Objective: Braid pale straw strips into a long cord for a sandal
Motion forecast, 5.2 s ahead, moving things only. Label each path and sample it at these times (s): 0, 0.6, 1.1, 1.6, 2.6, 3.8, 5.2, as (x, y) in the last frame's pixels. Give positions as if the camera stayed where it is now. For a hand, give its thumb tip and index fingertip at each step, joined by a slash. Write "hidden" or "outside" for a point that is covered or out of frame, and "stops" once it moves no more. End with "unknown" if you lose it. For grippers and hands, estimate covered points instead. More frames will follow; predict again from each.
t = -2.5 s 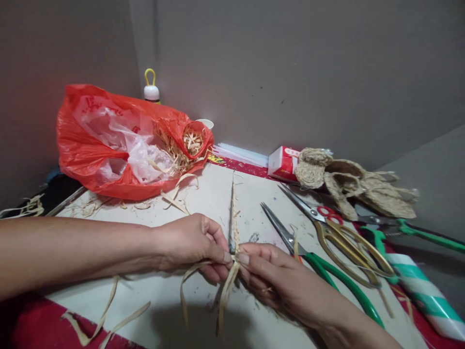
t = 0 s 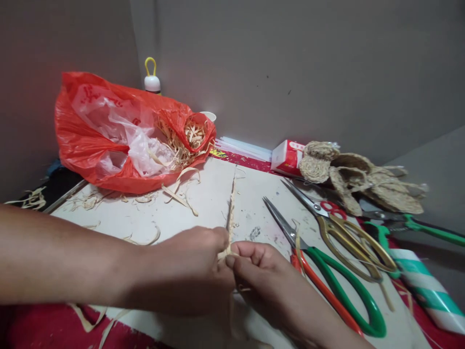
left hand: (230, 272)/(223, 268) (229, 263)/(221, 268) (221, 249)/(219, 265) (228, 249)/(216, 255) (233, 256)/(228, 274) (242, 256)/(238, 276) (225, 256)/(218, 273)
right hand: (221, 258)/(230, 276) (224, 255)/(233, 274) (224, 252)/(225, 271) (232, 259)/(238, 277) (231, 262)/(246, 295) (263, 257)/(259, 257) (227, 251)/(240, 280)

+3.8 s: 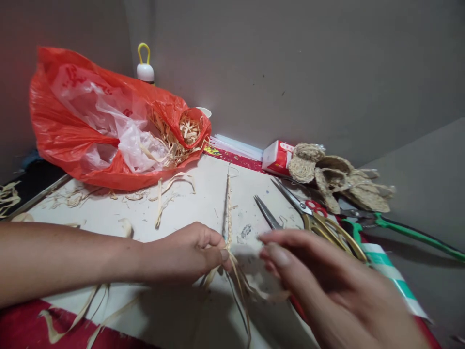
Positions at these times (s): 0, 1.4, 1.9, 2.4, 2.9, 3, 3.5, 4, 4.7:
left hand: (236, 255)/(231, 275) (219, 256)/(212, 272) (222, 272)/(222, 280) (226, 265)/(222, 280) (219, 245)/(224, 224) (227, 262)/(228, 245) (217, 255)/(216, 270) (222, 254)/(214, 270) (217, 252)/(210, 257)
right hand: (258, 257)/(253, 257) (221, 250)/(233, 278) (219, 256)/(229, 289) (218, 251)/(225, 285) (219, 258)/(223, 273) (217, 259)/(224, 276) (219, 261)/(226, 277) (215, 266)/(216, 276) (214, 263)/(231, 284)

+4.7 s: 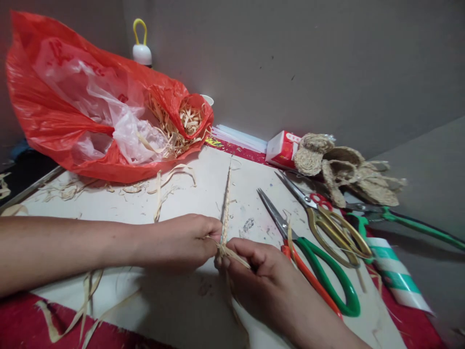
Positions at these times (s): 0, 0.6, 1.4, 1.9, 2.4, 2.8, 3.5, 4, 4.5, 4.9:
left hand: (218, 247)/(211, 252) (223, 249)/(214, 262) (223, 254)/(216, 270) (228, 258)/(222, 276) (232, 256)/(230, 274) (234, 253)/(221, 270) (229, 255)/(221, 274) (222, 256)/(212, 269) (224, 255)/(222, 277) (219, 252)/(206, 262)
right hand: (214, 258)/(232, 279) (224, 260)/(226, 278) (219, 265)/(235, 303) (215, 276)/(217, 290) unknown

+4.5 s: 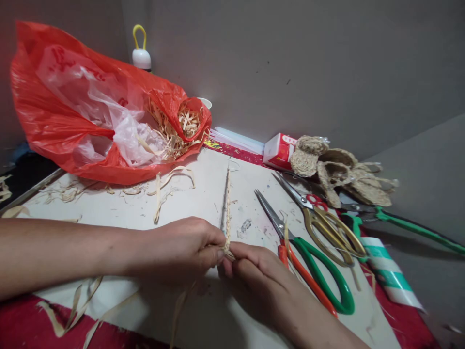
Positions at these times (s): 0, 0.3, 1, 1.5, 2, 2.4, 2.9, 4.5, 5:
braided straw cord: (228, 229) (227, 227) (221, 225) (220, 224) (226, 200) (224, 229) (221, 233) (224, 231) (229, 230)
left hand: (222, 255)/(220, 277) (218, 252)/(204, 262) (192, 285)/(194, 292) (199, 279)/(205, 271) unknown
right hand: (230, 260)/(233, 280) (221, 249)/(244, 277) (218, 248)/(237, 283) (213, 250)/(225, 283) (219, 250)/(224, 277) (217, 253)/(229, 279) (217, 254)/(231, 279) (211, 277)/(227, 311) (221, 286)/(213, 284)

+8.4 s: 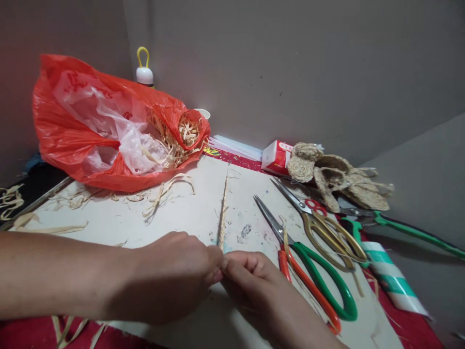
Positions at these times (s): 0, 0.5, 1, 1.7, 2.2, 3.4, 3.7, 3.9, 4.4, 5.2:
braided straw cord: (222, 229) (220, 235) (223, 220) (222, 237) (221, 237) (229, 234) (231, 237) (229, 239) (227, 244) (220, 247)
left hand: (197, 280)/(203, 287) (197, 294)/(194, 294) unknown
right hand: (218, 260)/(228, 290) (214, 256)/(223, 290) (221, 256)/(220, 281) (215, 256)/(223, 281) (212, 258)/(221, 284) (224, 248)/(223, 274) (225, 252)/(226, 277) (222, 258)/(224, 280) (221, 262)/(222, 285) (217, 265)/(230, 293)

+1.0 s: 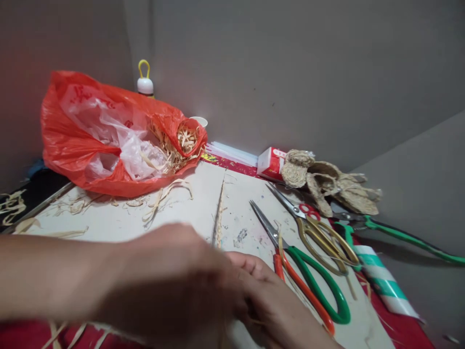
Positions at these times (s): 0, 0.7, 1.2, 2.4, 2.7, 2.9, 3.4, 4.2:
braided straw cord: (219, 225) (219, 242) (218, 242) (226, 238) (227, 241) (225, 243) (223, 248) (217, 251)
right hand: (217, 260)/(217, 285) (212, 260)/(220, 285) (210, 262)/(218, 287) (221, 252)/(220, 278) (221, 256)/(223, 281) (219, 262)/(221, 284) (218, 266)/(219, 289) (214, 269)/(226, 296)

